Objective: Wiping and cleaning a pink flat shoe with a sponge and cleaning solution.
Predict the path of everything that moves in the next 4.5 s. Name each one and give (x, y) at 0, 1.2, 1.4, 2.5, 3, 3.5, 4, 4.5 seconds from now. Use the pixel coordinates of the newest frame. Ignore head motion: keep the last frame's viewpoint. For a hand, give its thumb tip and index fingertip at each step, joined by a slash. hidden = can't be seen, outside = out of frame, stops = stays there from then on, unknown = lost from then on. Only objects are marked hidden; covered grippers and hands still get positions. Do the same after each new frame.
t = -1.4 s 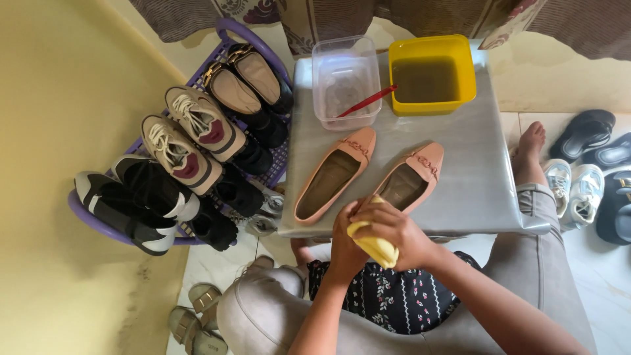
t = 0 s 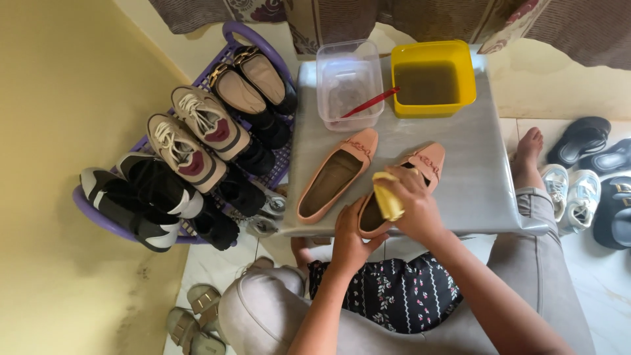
yellow sponge cloth: (387, 198) (392, 235) (401, 212) (424, 208) (413, 221) (413, 222) (413, 223) (408, 178)
pink flat shoe: (400, 190) (399, 190) (399, 190) (387, 180) (391, 180) (395, 183) (396, 186) (389, 195)
left hand: (389, 236)/(364, 199) (385, 233)/(366, 198) (388, 235)/(368, 198) (367, 220)/(372, 227) (373, 221)/(377, 226) (375, 224)/(378, 226) (372, 222)/(362, 196) (375, 226)/(351, 197)
right hand: (383, 204)/(377, 183) (379, 241)/(371, 227) (394, 215)/(387, 199) (413, 218)/(412, 187) (413, 228)/(405, 192) (414, 230)/(407, 197) (414, 231)/(406, 204) (402, 180)/(399, 158)

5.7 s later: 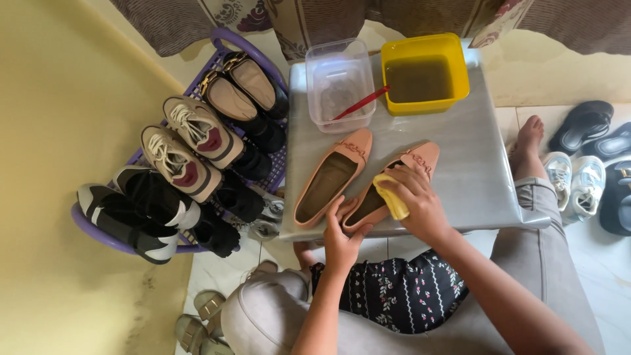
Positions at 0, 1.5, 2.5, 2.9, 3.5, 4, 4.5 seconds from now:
yellow sponge cloth: (391, 196) (398, 208) (426, 167) (370, 238) (396, 219) (389, 229) (415, 198)
right hand: (387, 194)/(378, 184) (395, 211)/(382, 196) (420, 173)/(418, 151) (371, 256)/(356, 235) (394, 227)/(383, 207) (383, 239)/(374, 222) (412, 199)/(411, 183)

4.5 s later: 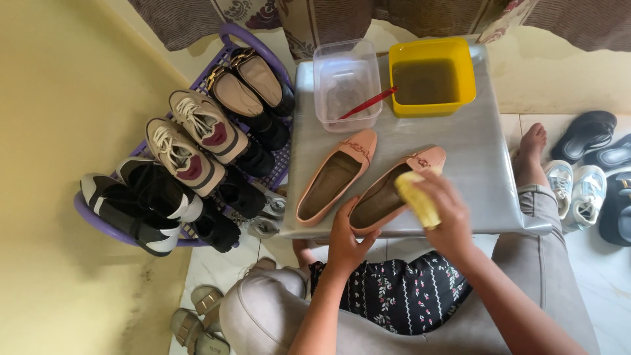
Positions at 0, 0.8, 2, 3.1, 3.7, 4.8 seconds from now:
yellow sponge cloth: (417, 198) (398, 210) (399, 206) (367, 204) (426, 166) (411, 205)
right hand: (414, 199)/(413, 183) (402, 226)/(382, 203) (411, 223)/(387, 196) (368, 213)/(355, 194) (425, 186)/(422, 151) (411, 218)/(419, 187)

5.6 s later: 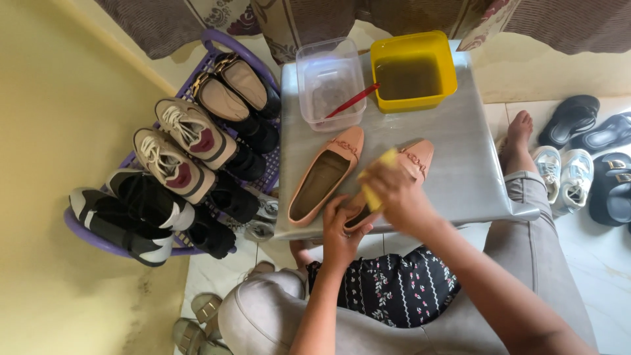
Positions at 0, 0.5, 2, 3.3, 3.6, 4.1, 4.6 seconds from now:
yellow sponge cloth: (376, 180) (380, 212) (424, 197) (369, 245) (435, 189) (392, 168) (415, 172)
pink flat shoe: (389, 185) (390, 181) (379, 185) (380, 187) (381, 190) (378, 195) (375, 188)
left hand: (375, 223)/(358, 213) (372, 222)/(359, 213) (338, 209)/(344, 195) (319, 234)/(334, 193) (376, 229)/(331, 195) (375, 225)/(355, 202) (358, 211)/(344, 195)
right hand: (388, 196)/(363, 178) (379, 222)/(364, 195) (420, 205)/(425, 181) (372, 252)/(374, 224) (448, 196)/(463, 171) (395, 184)/(387, 156) (409, 176)/(416, 155)

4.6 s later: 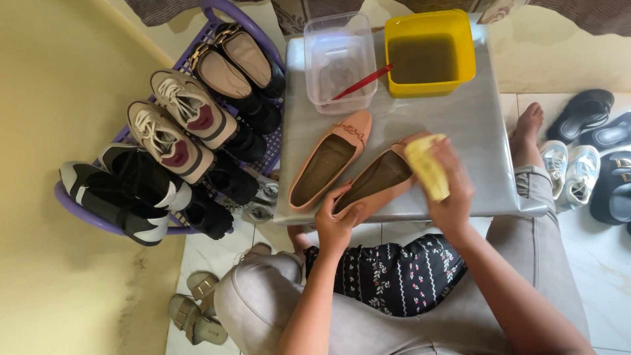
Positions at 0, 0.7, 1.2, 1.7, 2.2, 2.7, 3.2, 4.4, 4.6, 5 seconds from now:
yellow sponge cloth: (427, 166) (398, 166) (411, 181) (379, 203) (395, 180) (412, 180) (397, 195) (408, 183) (383, 216) (407, 186)
left hand: (365, 203)/(350, 186) (377, 214)/(358, 192) (375, 216)/(351, 191) (376, 217)/(342, 187) (377, 217)/(344, 187) (377, 218)/(341, 186) (377, 218)/(342, 186) (381, 219)/(347, 186) stops
right hand: (421, 170)/(430, 149) (395, 184)/(386, 158) (406, 189)/(408, 168) (377, 212)/(365, 194) (393, 194)/(385, 169) (407, 184)/(411, 157) (394, 203)/(392, 179) (418, 201)/(399, 170) (383, 232)/(371, 202) (416, 205)/(395, 178)

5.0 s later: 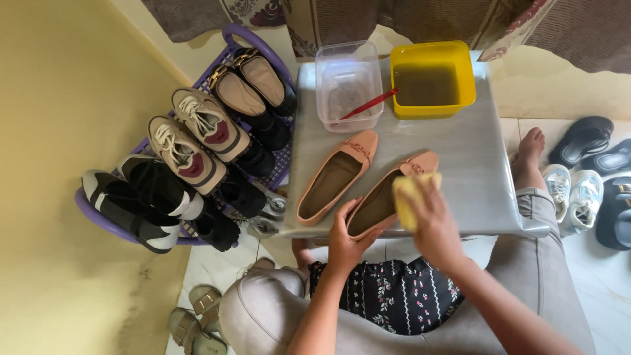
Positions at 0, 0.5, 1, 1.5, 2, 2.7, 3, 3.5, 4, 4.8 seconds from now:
yellow sponge cloth: (410, 198) (428, 183) (395, 204) (429, 185) (395, 195) (372, 207) (384, 202) (373, 203) (366, 206) (366, 209)
left hand: (385, 230)/(355, 199) (384, 231)/(355, 199) (383, 229)/(351, 197) (388, 239)/(344, 196) (386, 239)/(346, 196) (378, 240)/(344, 197) (385, 238)/(345, 196) (389, 241)/(354, 199) (375, 237)/(336, 196) (379, 237)/(328, 198)
right hand: (419, 217)/(399, 190) (427, 195)/(428, 161) (405, 227)/(393, 183) (430, 199)/(444, 159) (404, 206)/(383, 183) (386, 219)/(367, 194) (379, 212)/(378, 184) (369, 207)/(374, 179) (356, 213)/(359, 189) (356, 218)/(358, 192)

